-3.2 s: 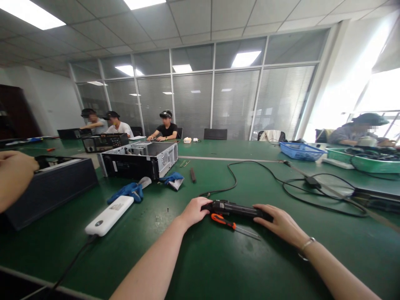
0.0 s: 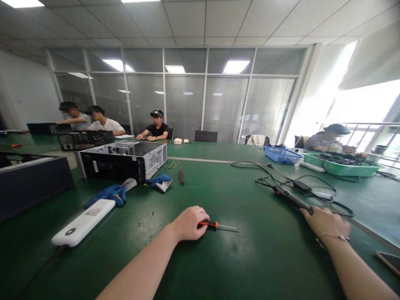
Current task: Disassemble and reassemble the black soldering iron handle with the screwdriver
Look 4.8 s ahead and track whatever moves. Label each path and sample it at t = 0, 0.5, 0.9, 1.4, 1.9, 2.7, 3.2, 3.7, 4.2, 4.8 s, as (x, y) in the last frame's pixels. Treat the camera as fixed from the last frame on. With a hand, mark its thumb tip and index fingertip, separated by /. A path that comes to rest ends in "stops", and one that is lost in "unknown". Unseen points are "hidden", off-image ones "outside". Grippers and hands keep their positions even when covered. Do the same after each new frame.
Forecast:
black corded soldering iron body: (298, 203) (299, 206) (298, 204) (296, 204) (297, 205) (299, 205) (301, 207) (302, 208) (303, 210) (299, 208)
black handle cover shell: (296, 200) (303, 193) (294, 200) (285, 202) (283, 205) (284, 205) (287, 209) stops
right hand: (300, 208)/(307, 215) (310, 202)/(320, 204) (298, 205)/(303, 203) (290, 209)/(296, 206) (288, 211)/(297, 212) (287, 210)/(297, 214) (303, 211)/(308, 210) unknown

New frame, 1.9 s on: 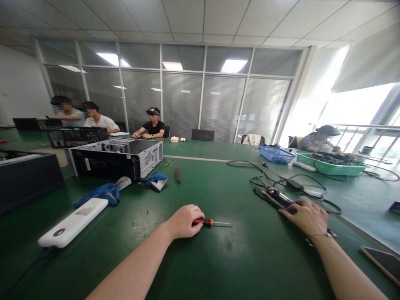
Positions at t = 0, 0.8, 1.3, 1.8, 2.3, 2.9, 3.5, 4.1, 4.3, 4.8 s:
black corded soldering iron body: (289, 203) (291, 203) (294, 205) (294, 206) (294, 206) (291, 204) (292, 204) (293, 205) (292, 205) (304, 207)
right hand: (281, 209)/(289, 210) (280, 209)/(289, 212) (295, 210)/(300, 208) unknown

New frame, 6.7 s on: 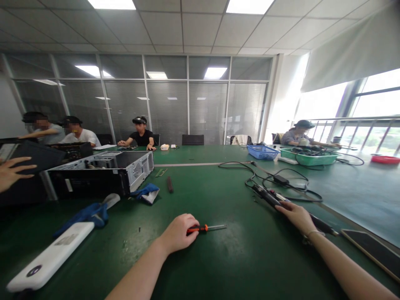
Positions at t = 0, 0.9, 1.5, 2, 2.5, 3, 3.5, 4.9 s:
black handle cover shell: (273, 201) (277, 200) (278, 201) (278, 201) (278, 201) (278, 201) (267, 200) (213, 224)
orange and black screwdriver: (205, 228) (204, 230) (204, 229) (211, 241) (211, 244) stops
left hand: (198, 233)/(202, 230) (197, 235)/(200, 232) (197, 234)/(201, 231) (203, 249)/(206, 240) (208, 240)/(208, 237) (209, 241)/(212, 223) (218, 271)/(218, 234) (205, 229)/(208, 223)
right hand: (277, 205)/(280, 203) (283, 202)/(284, 201) (255, 198)/(253, 190) (227, 213)/(223, 205) (212, 226)/(206, 216) (232, 199)/(228, 197) (271, 203)/(273, 202) (225, 227)/(217, 218)

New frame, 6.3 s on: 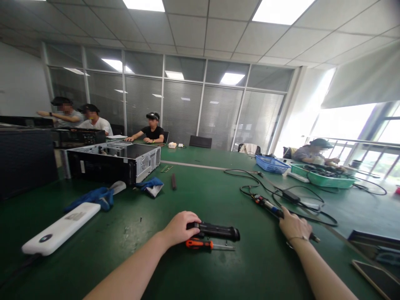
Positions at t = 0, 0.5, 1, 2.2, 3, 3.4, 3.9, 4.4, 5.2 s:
black corded soldering iron body: (280, 213) (257, 206) (256, 207) (219, 215) (214, 215) (215, 215) (215, 216) (216, 216) (220, 216)
black handle cover shell: (216, 231) (216, 231) (216, 232) (214, 233) (213, 233) (215, 226) (215, 212) stops
left hand: (199, 232)/(203, 224) (199, 232)/(203, 224) (199, 233)/(203, 225) (190, 215)/(196, 207) (189, 217)/(194, 207) (189, 210)/(194, 207) (185, 202)/(191, 201) (190, 215)/(194, 206) (192, 213)/(195, 206)
right hand: (282, 217)/(282, 209) (264, 213)/(260, 202) (262, 213)/(268, 212) (231, 224)/(228, 216) (238, 244)/(228, 233) (238, 228)/(229, 219) (234, 217)/(230, 208) (230, 223)/(226, 213) (230, 224)/(224, 213)

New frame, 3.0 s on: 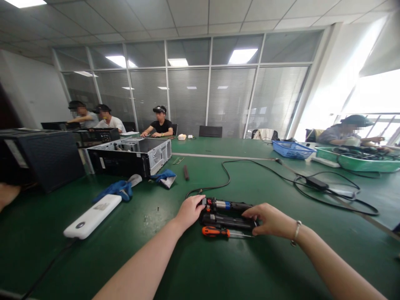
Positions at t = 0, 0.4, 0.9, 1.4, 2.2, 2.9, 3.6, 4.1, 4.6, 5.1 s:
black handle cover shell: (229, 222) (231, 215) (230, 201) (230, 203) (230, 204) (228, 203) (229, 202) (229, 204) (230, 203) (230, 200)
orange and black screwdriver: (226, 233) (226, 233) (226, 233) (226, 233) (226, 233) (226, 233) (226, 233) (226, 233) (226, 233) (227, 218)
left hand: (204, 206)/(208, 197) (203, 200)/(208, 197) (198, 192)/(204, 191) (204, 205)/(207, 196) (206, 202)/(209, 195) (207, 204)/(210, 195) (210, 205)/(210, 194) (208, 207)/(210, 196) (212, 207)/(215, 200) (214, 219)/(220, 217)
right hand: (256, 232)/(245, 222) (256, 218)/(246, 208) (251, 207)/(246, 197) (247, 212)/(241, 202) (246, 213)/(239, 202) (245, 211)/(238, 200) (247, 207)/(241, 196) (248, 215)/(241, 202) (248, 213)/(241, 200) (250, 210)/(243, 198)

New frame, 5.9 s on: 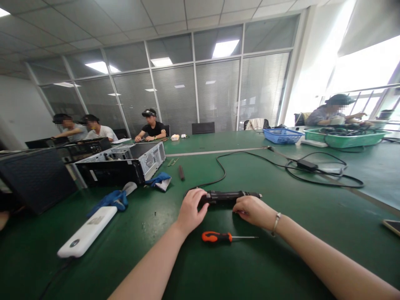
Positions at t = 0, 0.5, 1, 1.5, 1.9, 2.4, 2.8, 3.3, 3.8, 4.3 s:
right hand: (241, 212)/(234, 215) (238, 210)/(233, 212) (234, 204)/(232, 204) (213, 193)/(209, 194) (212, 196)/(208, 197) (229, 199)/(231, 203) (225, 204)/(225, 210) (227, 210)/(225, 214) (225, 206)/(224, 211) (222, 202)/(221, 202)

